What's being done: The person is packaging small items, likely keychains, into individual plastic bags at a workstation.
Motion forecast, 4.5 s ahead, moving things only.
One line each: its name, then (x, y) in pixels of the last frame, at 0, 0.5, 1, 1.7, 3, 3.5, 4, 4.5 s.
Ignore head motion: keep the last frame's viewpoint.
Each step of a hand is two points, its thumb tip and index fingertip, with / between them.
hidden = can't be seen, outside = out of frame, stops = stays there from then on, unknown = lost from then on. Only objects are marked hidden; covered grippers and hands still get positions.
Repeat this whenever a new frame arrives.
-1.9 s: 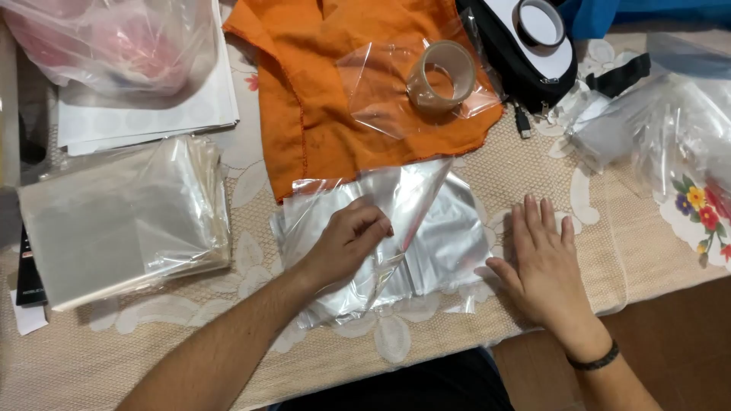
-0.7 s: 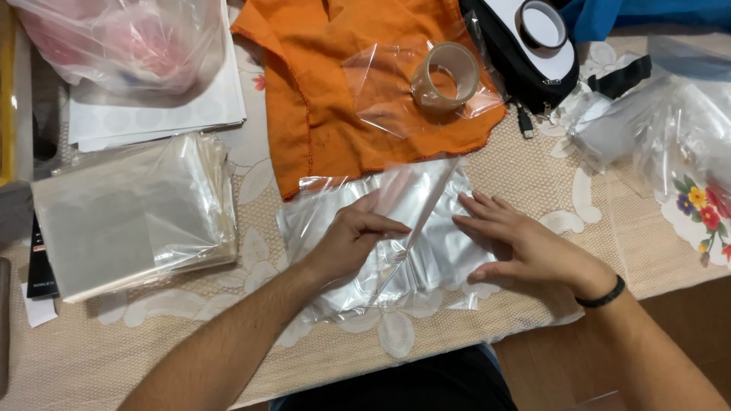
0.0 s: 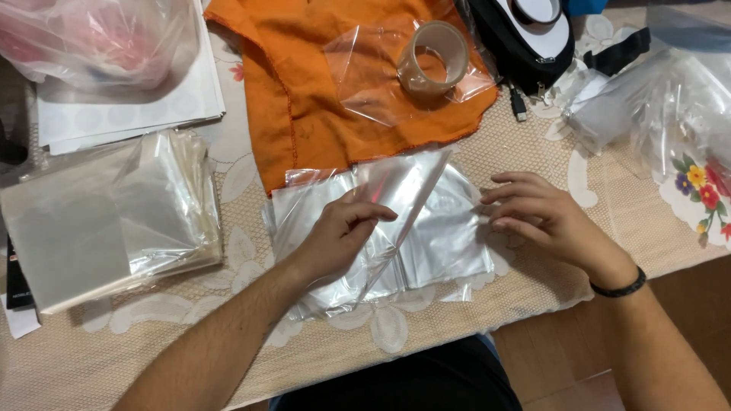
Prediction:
left hand: (373, 221)/(399, 218) (375, 222)/(397, 219) (375, 225)/(399, 218) (373, 223)/(397, 221) (383, 236)/(397, 189) (395, 246)/(394, 231) (384, 238)/(387, 231) (376, 229)/(386, 175)
right hand: (498, 227)/(485, 220) (500, 275)/(512, 225) (493, 265)/(470, 261) (479, 272)/(489, 259) (466, 273)/(452, 253) (428, 209)/(428, 204) (394, 176)/(392, 151) (467, 264)/(462, 250)

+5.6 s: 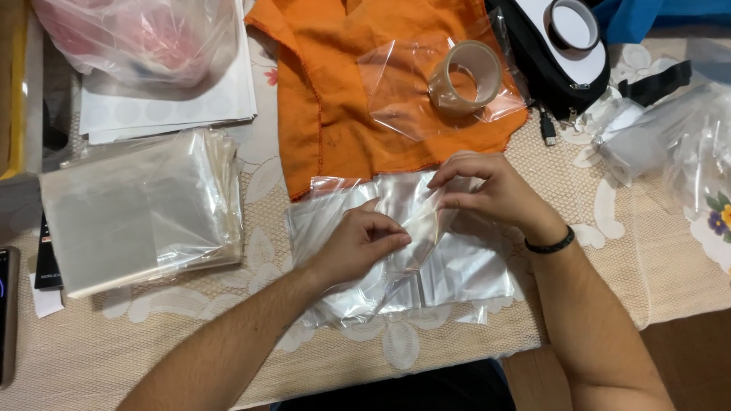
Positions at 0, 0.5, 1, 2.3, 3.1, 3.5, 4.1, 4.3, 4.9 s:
left hand: (412, 240)/(411, 238) (407, 234)/(410, 230) (413, 237)/(411, 231) (390, 215)/(380, 200) (406, 243)/(422, 218) (410, 244)/(425, 223) (410, 230)/(420, 217) (397, 235)/(383, 169) (405, 236)/(417, 222)
right hand: (434, 209)/(430, 185) (424, 204)/(425, 198) (430, 199)/(437, 195) (416, 181)/(424, 179) (477, 263)/(476, 254) (465, 241)/(459, 232) (426, 175)/(410, 170) (435, 162)/(417, 149) (514, 288)/(492, 274)

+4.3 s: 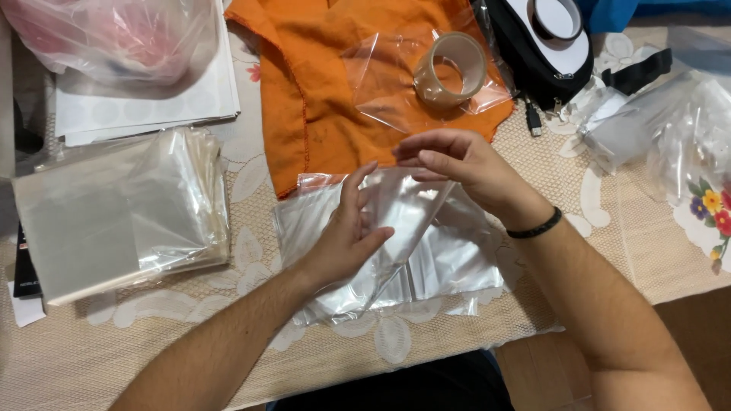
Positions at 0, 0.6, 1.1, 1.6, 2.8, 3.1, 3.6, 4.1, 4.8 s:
left hand: (384, 230)/(369, 163) (392, 231)/(405, 216) (390, 233)/(405, 221) (405, 236)/(403, 229) (387, 236)/(360, 158) (389, 238)/(400, 183) (390, 237)/(403, 216) (395, 238)/(404, 233) (396, 244)/(400, 237)
right hand: (419, 155)/(402, 143) (502, 279)/(479, 265) (492, 241)/(483, 238) (394, 194)/(395, 192) (377, 180)/(388, 175) (409, 172)/(409, 155) (501, 273)/(487, 269) (461, 236)/(467, 226) (414, 198)/(424, 197)

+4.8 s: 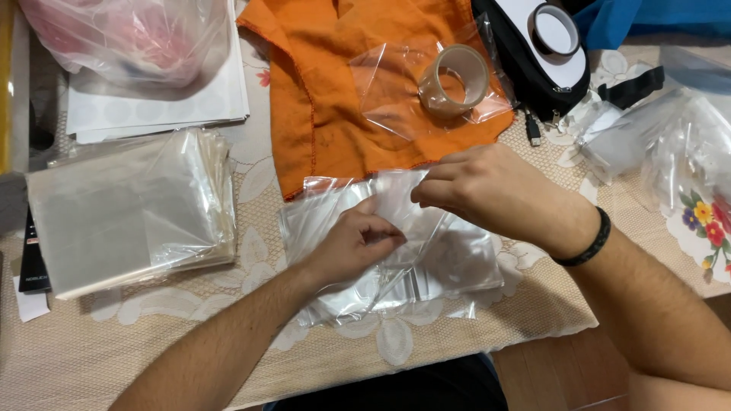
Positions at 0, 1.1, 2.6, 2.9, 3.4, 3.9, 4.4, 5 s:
left hand: (401, 248)/(405, 241) (389, 236)/(383, 165) (396, 243)/(396, 177) (396, 244)/(409, 209) (399, 242)/(409, 220) (399, 244)/(410, 223) (404, 246)/(412, 229) (402, 250)/(399, 243)
right hand: (422, 203)/(430, 202) (400, 171)/(406, 178) (427, 199)/(426, 178) (470, 287)/(452, 260) (474, 276)/(468, 263) (477, 258)/(471, 248) (446, 223)/(446, 220) (424, 182)/(423, 163)

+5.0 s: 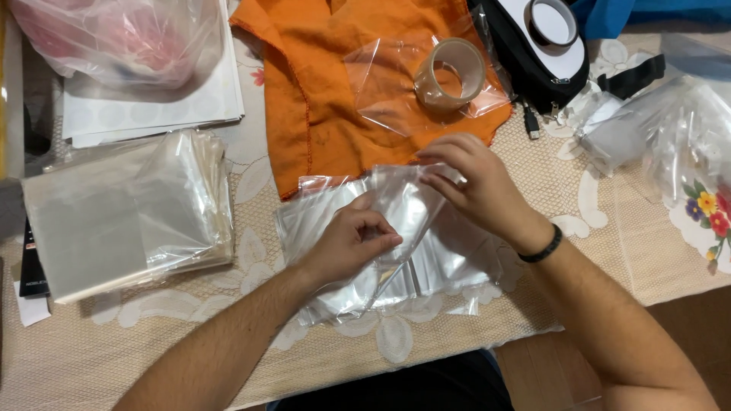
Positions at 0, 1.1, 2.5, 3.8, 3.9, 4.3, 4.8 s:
stack of clear plastic bags: (391, 242) (388, 245) (389, 242) (386, 241) (385, 241) (378, 239) (376, 238)
left hand: (400, 247)/(397, 240) (410, 261)/(400, 237) (398, 241)/(409, 237) stops
right hand: (421, 178)/(419, 159) (398, 193)/(414, 188) (443, 204)/(442, 199) (424, 208)/(418, 202) (410, 217)/(405, 209) (405, 225)/(390, 226) (416, 212)/(400, 201)

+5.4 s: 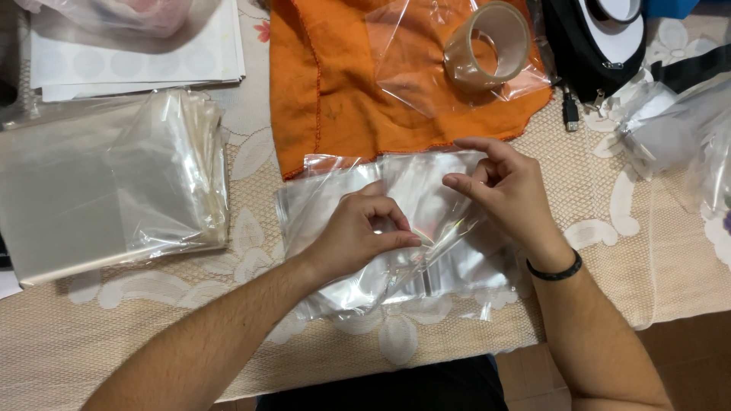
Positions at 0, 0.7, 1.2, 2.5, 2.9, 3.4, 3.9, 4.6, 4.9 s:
left hand: (419, 243)/(410, 231) (408, 203)/(402, 217) (398, 211)/(425, 208) (415, 230)/(411, 222) (416, 229)/(409, 220) (406, 208)/(395, 215) (394, 211)/(415, 158) (411, 224)/(410, 219) (400, 221)/(399, 213)
right hand: (446, 176)/(455, 147) (463, 169)/(465, 161) (452, 169)/(457, 161) (453, 172)/(454, 166) (464, 177)/(462, 169) (471, 185)/(469, 175) (452, 172)/(452, 162) (447, 174)/(447, 164) (442, 174)/(442, 164)

